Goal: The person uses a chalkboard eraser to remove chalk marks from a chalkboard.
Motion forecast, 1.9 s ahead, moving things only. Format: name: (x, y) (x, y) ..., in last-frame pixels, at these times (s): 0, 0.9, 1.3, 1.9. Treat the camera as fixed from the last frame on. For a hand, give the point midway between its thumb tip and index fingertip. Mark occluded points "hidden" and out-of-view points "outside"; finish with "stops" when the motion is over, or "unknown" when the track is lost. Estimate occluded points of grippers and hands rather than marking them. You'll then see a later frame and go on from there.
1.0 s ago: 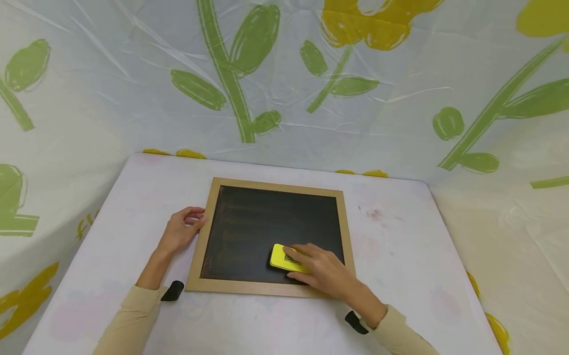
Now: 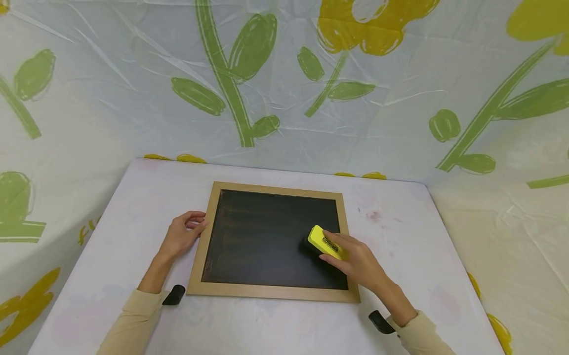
yellow chalkboard eraser: (325, 244) (363, 220) (375, 213) (383, 216)
right hand: (332, 247) (371, 219) (383, 211) (392, 213)

